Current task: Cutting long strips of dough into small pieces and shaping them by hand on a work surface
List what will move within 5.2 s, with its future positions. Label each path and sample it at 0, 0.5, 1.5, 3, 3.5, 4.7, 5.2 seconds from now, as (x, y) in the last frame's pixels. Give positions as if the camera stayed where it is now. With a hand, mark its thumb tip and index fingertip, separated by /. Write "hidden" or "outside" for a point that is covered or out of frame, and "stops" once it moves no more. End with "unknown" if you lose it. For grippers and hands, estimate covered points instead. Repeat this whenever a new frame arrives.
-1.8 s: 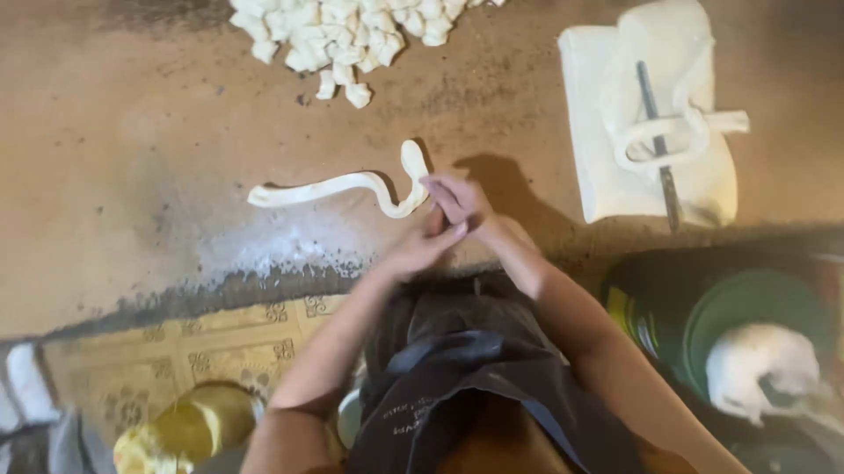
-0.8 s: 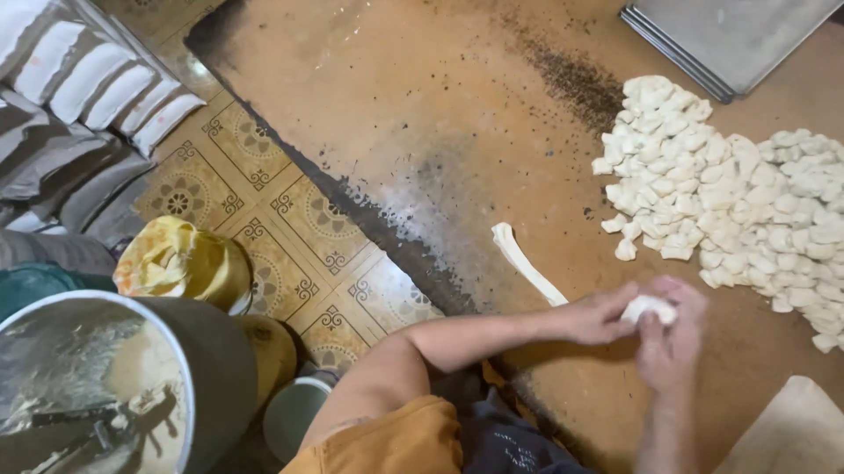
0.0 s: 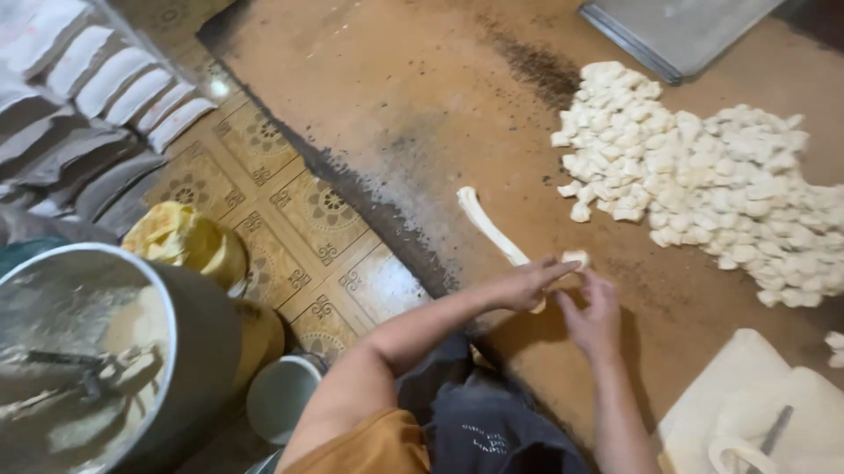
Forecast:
long dough strip: (512, 253) (494, 230) (468, 207) (482, 192) (476, 186) (508, 245) (538, 240)
left hand: (563, 309)/(580, 288) (559, 295)/(569, 284) (539, 246)/(548, 241) (516, 246)/(533, 239) (506, 240)/(510, 243) (511, 259)/(511, 261) (518, 255)/(528, 253)
right hand: (560, 301)/(584, 280) (561, 284)/(580, 280) (534, 226)/(547, 228) (522, 247)/(550, 232) (534, 219)/(542, 228) (526, 235)/(540, 245) (518, 241)/(537, 241)

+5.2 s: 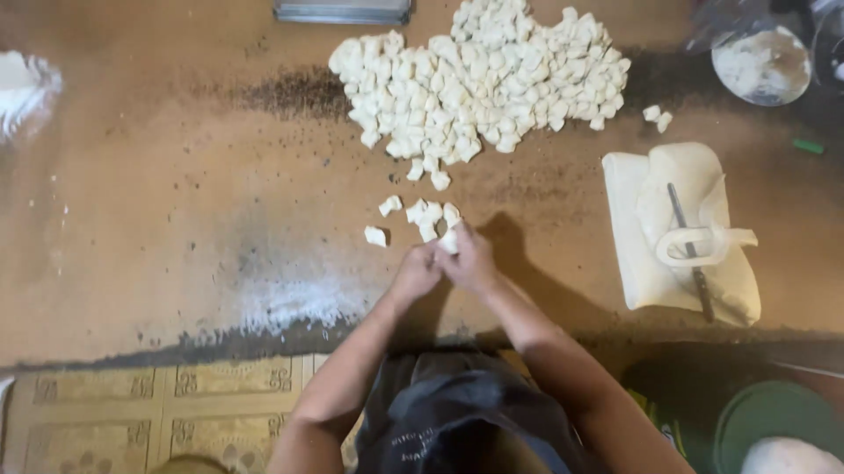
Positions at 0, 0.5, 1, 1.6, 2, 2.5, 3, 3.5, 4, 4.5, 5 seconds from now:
long dough strip: (446, 244) (442, 245) (435, 252) (418, 224) (446, 219) (458, 269) (467, 247) (472, 248) hidden hidden hidden
handful of small dough pieces: (419, 219) (419, 219) (419, 219) (419, 219) (419, 219) (419, 219) (419, 219) (419, 219) (419, 219) (426, 223) (454, 150)
left hand: (441, 264)/(446, 254) (431, 260)/(448, 228) (419, 263)/(443, 208) (443, 234)/(437, 225) (468, 239)/(460, 200) (462, 277)/(462, 275) (463, 271)/(470, 254) (465, 265)/(467, 220) (444, 261)/(441, 265) (406, 233)/(410, 190) (458, 171)/(451, 139)
right hand: (430, 253)/(443, 239) (436, 261)/(439, 247) (426, 255)/(431, 231) (449, 251)/(459, 217) (462, 265)/(470, 223) (462, 245)/(474, 238) (455, 244)/(465, 240) (464, 254)/(462, 244) (438, 234)/(451, 242) (438, 246)/(457, 197) (538, 167)/(549, 137)

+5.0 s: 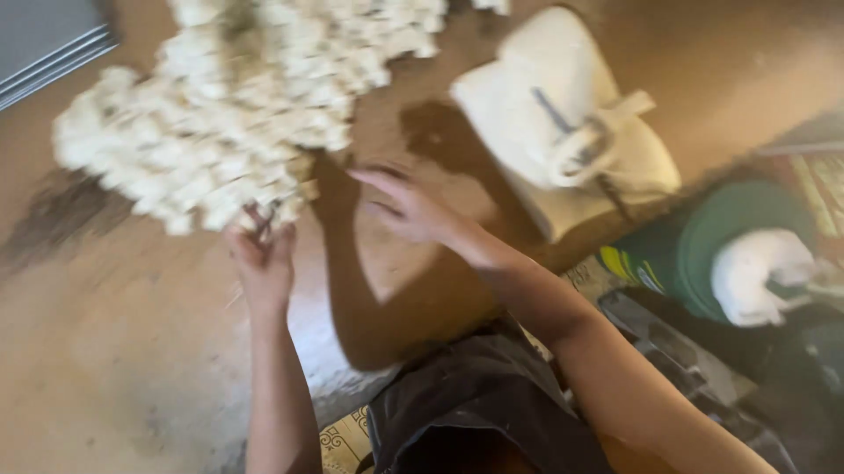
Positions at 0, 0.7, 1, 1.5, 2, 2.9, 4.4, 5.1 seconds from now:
long thin dough strip: (589, 149) (594, 137) (509, 228) (343, 335) (366, 324) (341, 375) (335, 352) (326, 355)
left hand: (292, 229)/(253, 206) (594, 87)/(606, 63) (444, 251)/(425, 208) (352, 352)/(346, 326) (360, 356)/(353, 339) (417, 311)/(407, 285) (423, 319)/(424, 308) (406, 322)/(373, 284)
right hand: (364, 203)/(350, 165) (632, 103)/(661, 98) (630, 192)/(679, 165) (389, 304)/(389, 284) (432, 258)/(438, 247) (395, 349)/(392, 326) (403, 269)/(410, 245) (392, 312)/(389, 271)

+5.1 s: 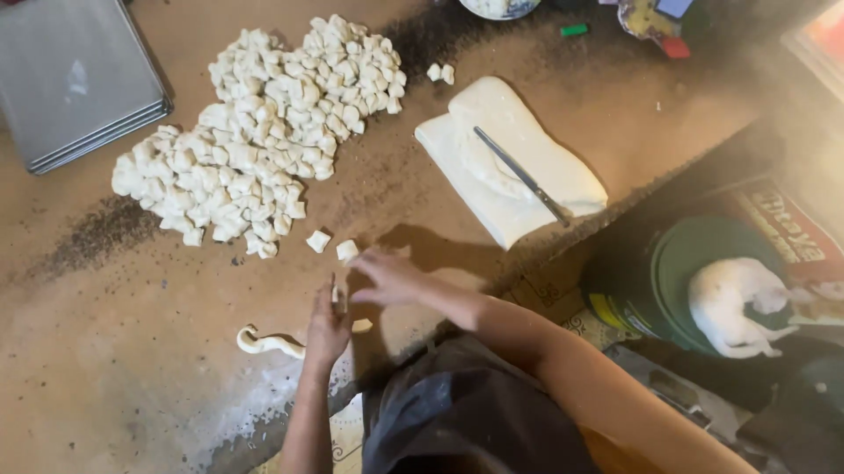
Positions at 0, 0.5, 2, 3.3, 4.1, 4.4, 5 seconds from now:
long thin dough strip: (293, 348) (288, 341) (260, 350) (353, 331) (327, 285) (341, 297) (338, 315)
left hand: (364, 313)/(336, 277) (365, 311)/(364, 290) (316, 308)/(301, 278) (326, 318)/(306, 269) (342, 291)/(343, 284) (352, 305)/(354, 288) (332, 321)/(340, 308)
right hand: (353, 306)/(353, 273) (357, 281)/(366, 258) (310, 308)/(308, 297) (323, 307)/(322, 290) (321, 296)/(315, 282) (359, 265)/(358, 246) (338, 269)/(345, 242)

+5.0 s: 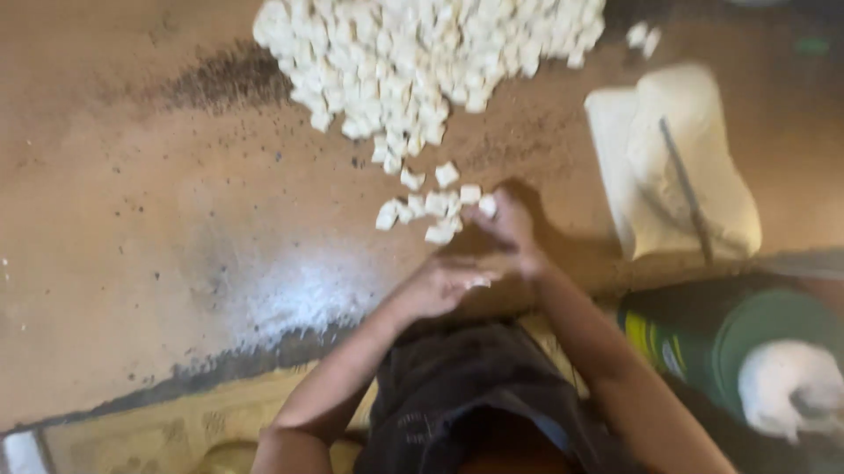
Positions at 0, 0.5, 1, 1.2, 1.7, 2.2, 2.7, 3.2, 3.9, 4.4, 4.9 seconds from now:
knife: (687, 188) (687, 188) (673, 193) (657, 195) (695, 201) (741, 208) (723, 230) (702, 257) (709, 321) (678, 152) (713, 132)
flat dough sheet: (673, 169) (673, 169) (673, 169) (673, 169) (733, 181) (702, 168) stops
handful of small dough pieces: (433, 207) (431, 152) hidden hidden hidden hidden hidden hidden hidden hidden hidden
left hand: (466, 283)/(485, 275) (438, 174)/(435, 142) (460, 210)/(452, 191) (557, 172)/(549, 166) (816, 85)/(817, 58) (632, 207)/(624, 207) (578, 266)/(571, 257) (491, 338)/(481, 322) (484, 334)/(472, 320) stops
right hand: (462, 224)/(478, 199) (444, 176)/(445, 128) (674, 236)/(695, 223) (655, 239)/(685, 222) outside (761, 257)/(745, 236) (606, 152)/(606, 119) (688, 307)/(685, 268) (712, 362)/(697, 317) (656, 201)/(654, 164) (680, 176)/(678, 140)

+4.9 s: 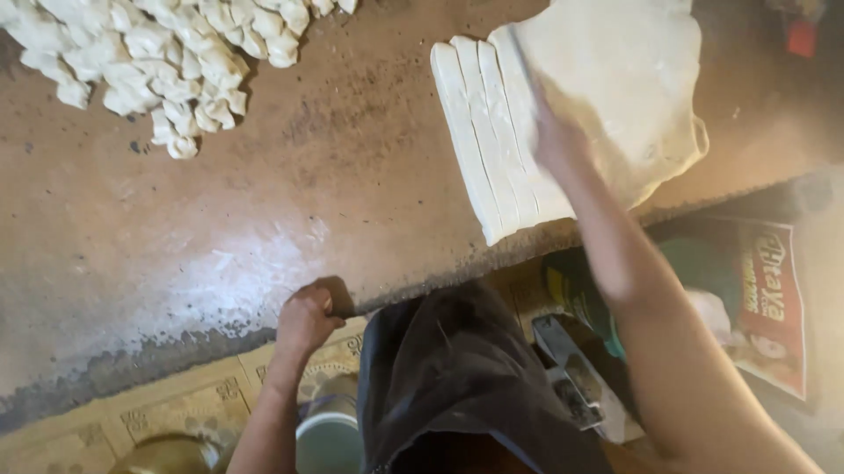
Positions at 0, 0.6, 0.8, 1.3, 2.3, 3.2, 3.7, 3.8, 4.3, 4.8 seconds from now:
knife: (530, 79) (592, 290) (555, 84) (594, 268) (601, 336) (569, 183) stops
thick dough strip: (464, 142) (464, 142) (464, 142) (464, 142) (464, 142) (461, 139) (431, 180) (366, 246) (186, 313) (253, 262)
left hand: (343, 325)/(325, 311) (340, 321)/(325, 307) (339, 325)/(323, 311) (338, 321)/(320, 307) (353, 292)/(355, 279) (445, 191)/(419, 172) (361, 233)/(354, 206) (338, 275)/(333, 229) (272, 237)/(202, 196) (353, 232)/(352, 230)
right hand: (544, 127)/(538, 80) (610, 327)/(593, 287) (566, 154)/(565, 98) (612, 314)/(600, 276) (611, 357)/(610, 324) (415, 68)/(412, 56) (474, 116)/(512, 84) (411, 178)/(434, 151) (215, 263)/(177, 237) (320, 215)/(336, 206)

